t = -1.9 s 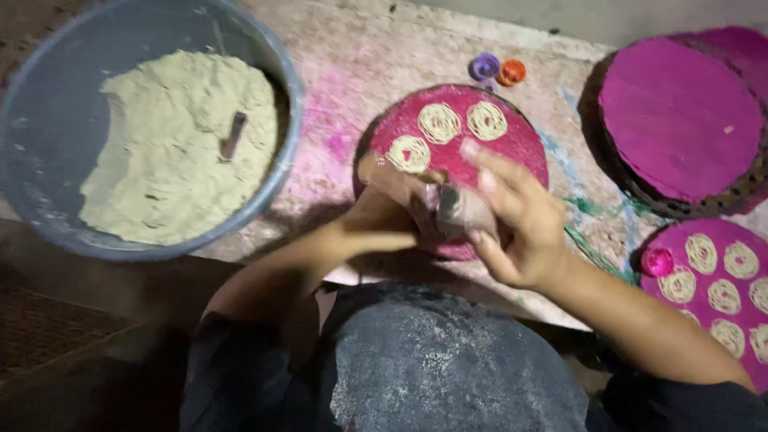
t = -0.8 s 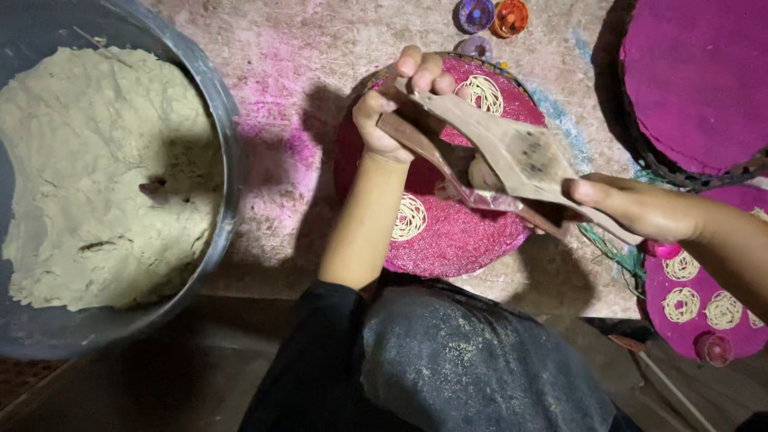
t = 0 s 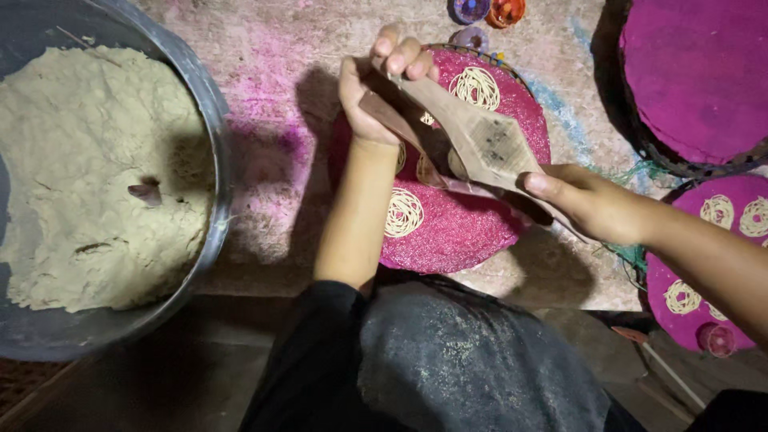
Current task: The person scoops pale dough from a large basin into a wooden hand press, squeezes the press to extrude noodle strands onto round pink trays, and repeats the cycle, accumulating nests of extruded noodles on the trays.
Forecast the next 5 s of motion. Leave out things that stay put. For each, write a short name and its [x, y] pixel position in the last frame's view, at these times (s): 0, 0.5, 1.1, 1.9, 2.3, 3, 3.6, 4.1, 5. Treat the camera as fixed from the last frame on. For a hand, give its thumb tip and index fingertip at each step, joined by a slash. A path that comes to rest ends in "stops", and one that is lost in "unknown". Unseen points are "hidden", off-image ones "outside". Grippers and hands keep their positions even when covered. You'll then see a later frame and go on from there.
wooden hand press: [482, 146] [502, 118] [518, 114] [490, 209] [493, 211] [495, 199] [544, 184] [532, 179] [542, 160]
left hand: [350, 61]/[381, 57] [398, 22]/[448, 20] [416, 173]/[425, 135] [382, 124]/[406, 140] [377, 116]/[403, 135] [438, 134]/[462, 173] [443, 216]/[449, 180] [424, 70]/[454, 101] [442, 55]/[474, 83]
right hand: [534, 177]/[518, 199] [550, 151]/[534, 175] [574, 154]/[538, 164] [538, 244]/[524, 243] [534, 242]/[526, 246] [539, 240]/[532, 235] [591, 230]/[557, 230] [571, 210]/[561, 219] [578, 192]/[575, 206]

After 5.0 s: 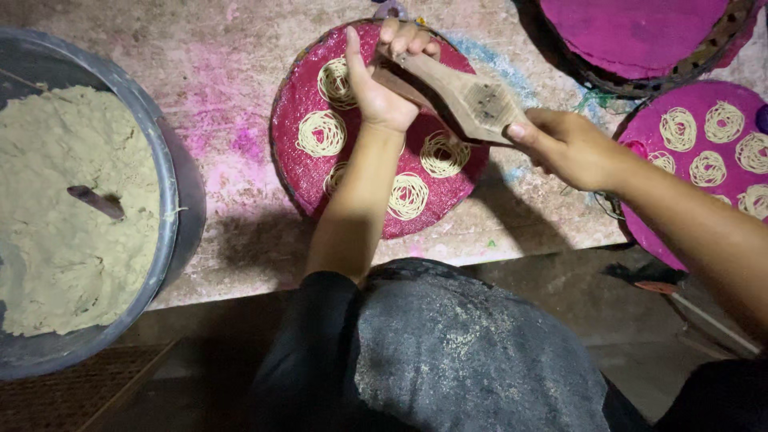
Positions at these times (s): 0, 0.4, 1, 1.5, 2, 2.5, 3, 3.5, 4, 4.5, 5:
wooden hand press: [474, 106] [478, 107] [459, 96] [458, 76] [463, 51] [463, 48] [536, 26] [502, 57] [493, 52] stops
left hand: [353, 27]/[388, 46] [432, 110]/[444, 108] [329, 23]/[369, 28] [332, 17]/[367, 39] outside/[371, 6] [410, 53]/[431, 56] [329, 126]/[325, 94] [253, 231]/[236, 216] [84, 318]/[34, 319] [10, 308]/outside [20, 304]/outside
right hand: [515, 127]/[524, 147] [515, 133]/[520, 142] [505, 108]/[504, 144] [497, 87]/[513, 103] [498, 71]/[515, 81] [498, 69]/[511, 87] [543, 61]/[545, 76] [509, 79]/[536, 52] [186, 238]/[158, 239] [108, 247]/[97, 246] outside

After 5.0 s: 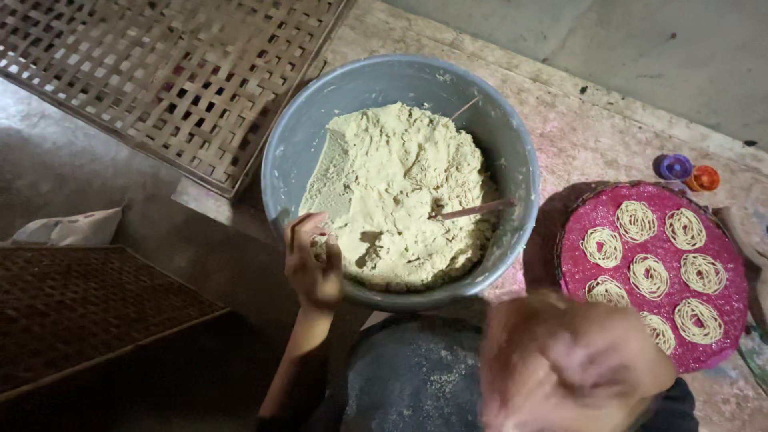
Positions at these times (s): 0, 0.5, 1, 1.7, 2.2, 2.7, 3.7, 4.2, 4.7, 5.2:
round red-pink tray with noodle nests: [650, 276] [650, 276] [650, 276] [650, 276] [650, 276] [650, 276] [598, 266] outside outside outside
left hand: [330, 234]/[323, 215] [330, 237]/[318, 218] [330, 242]/[330, 223] [318, 230]/[312, 222] [372, 235]/[369, 223] [470, 271]/[468, 242] [480, 249]/[483, 228] [707, 329]/[708, 326] outside outside
right hand: [537, 382]/[540, 344] [466, 294]/[466, 252] [416, 260]/[408, 240] [755, 367]/[754, 356] [762, 340]/[760, 330] [726, 325]/[739, 305] [669, 331]/[673, 317] outside outside outside

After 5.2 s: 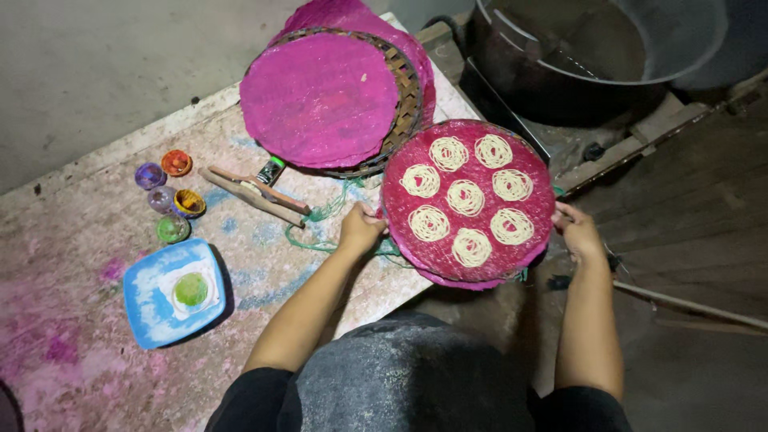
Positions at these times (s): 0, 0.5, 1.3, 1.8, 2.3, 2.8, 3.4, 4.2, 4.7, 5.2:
wooden hand press: [256, 196] [256, 196] [256, 196] [256, 196] [256, 196] [256, 196] [256, 196] [256, 196] [213, 211] outside
round woven bamboo tray: [331, 103] [331, 103] [335, 28] outside [210, 239] [192, 299] [191, 288] stops
round pink mesh liner: [319, 100] [319, 100] [325, 32] outside [231, 230] [201, 305] [189, 249] [335, 121] stops
round pink mesh liner: hidden hidden hidden hidden hidden [201, 317] [197, 311] [177, 290] stops
left hand: [390, 217]/[374, 211] [367, 241]/[352, 228] [284, 302]/[271, 293] [294, 262]/[282, 247] [141, 347]/[160, 314] [163, 376]/[151, 371] [138, 329]/[130, 322] [141, 326]/[99, 323] [147, 360]/[100, 337] outside
right hand: [543, 206]/[543, 192] [504, 164]/[507, 147] [409, 2]/[412, 3] outside [312, 188]/[310, 187] [273, 246]/[275, 219] [269, 191]/[276, 188] [312, 187]/[302, 147] [259, 237]/[241, 213] outside

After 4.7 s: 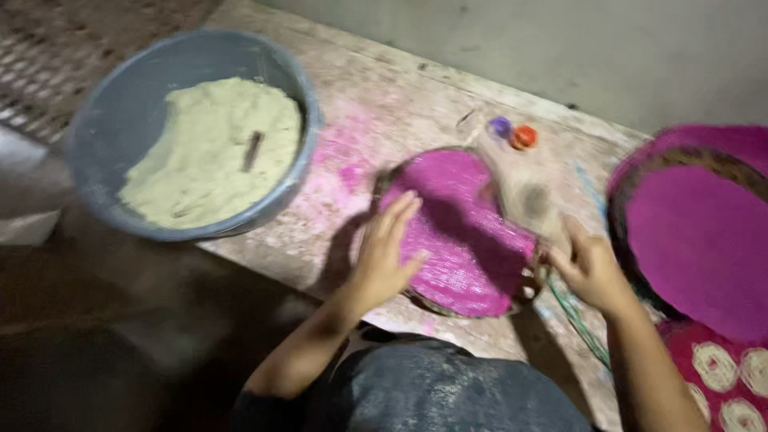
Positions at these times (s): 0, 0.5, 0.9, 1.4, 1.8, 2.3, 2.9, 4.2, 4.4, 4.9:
wooden hand press: [526, 198] [330, 317] [205, 225] [263, 172] [211, 176] [130, 160] [160, 165] [190, 157] [175, 147] [148, 152]
brown-handled dough knife: [252, 151] [252, 151] [252, 151] [252, 151] [252, 151] [252, 151] [243, 101] [245, 120] [203, 113] [213, 114]
left hand: [418, 253]/[417, 211] [316, 325]/[353, 300] [140, 231]/[181, 214] [263, 208]/[277, 204] [225, 200]/[223, 195] [143, 175]/[143, 171] [124, 196]/[149, 185] [191, 178]/[164, 144] [177, 164]/[125, 118] [155, 173]/[124, 141]
right hand: [547, 253]/[550, 223] [369, 307]/[374, 270] [337, 232]/[340, 213] [284, 155]/[261, 112] [235, 145]/[218, 118] [229, 195]/[217, 186] [288, 136]/[260, 100] [261, 134]/[250, 118] [233, 140]/[208, 110] [253, 142]/[222, 127]

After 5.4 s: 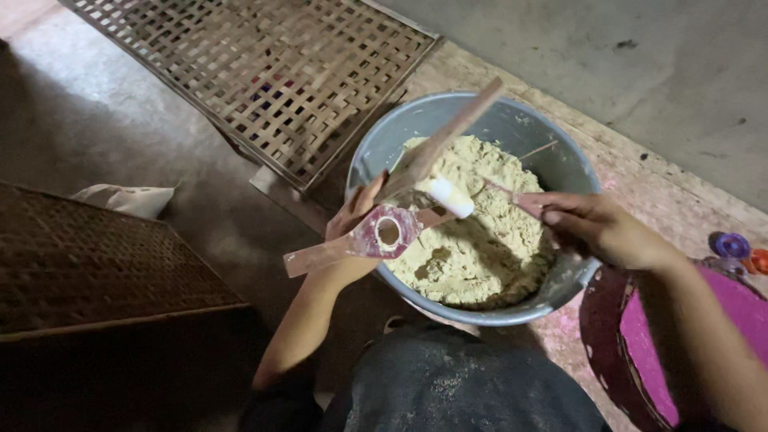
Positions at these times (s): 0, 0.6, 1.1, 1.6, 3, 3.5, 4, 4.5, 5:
wooden hand press: [396, 218] [378, 199] [354, 179] [366, 181] [404, 178] [398, 171] [419, 213] [421, 209] [400, 167]
brown-handled dough knife: [516, 199] [484, 193] [436, 219] [484, 245] [441, 205] [440, 229] [436, 232] [437, 227] [432, 234]
left hand: [401, 234]/[396, 203] [401, 217]/[389, 186] [381, 192]/[375, 185] [390, 196]/[377, 174] [409, 196]/[390, 157] [413, 192]/[408, 155] [430, 236]/[429, 193] [433, 235]/[427, 185] [411, 197]/[405, 158]
right hand: [551, 218]/[526, 202] [505, 223]/[492, 196] [445, 246]/[432, 221] [517, 266]/[486, 249] [463, 235]/[447, 198] [459, 245]/[450, 217] [465, 237]/[461, 226] [465, 250]/[463, 236] [459, 256]/[448, 225]

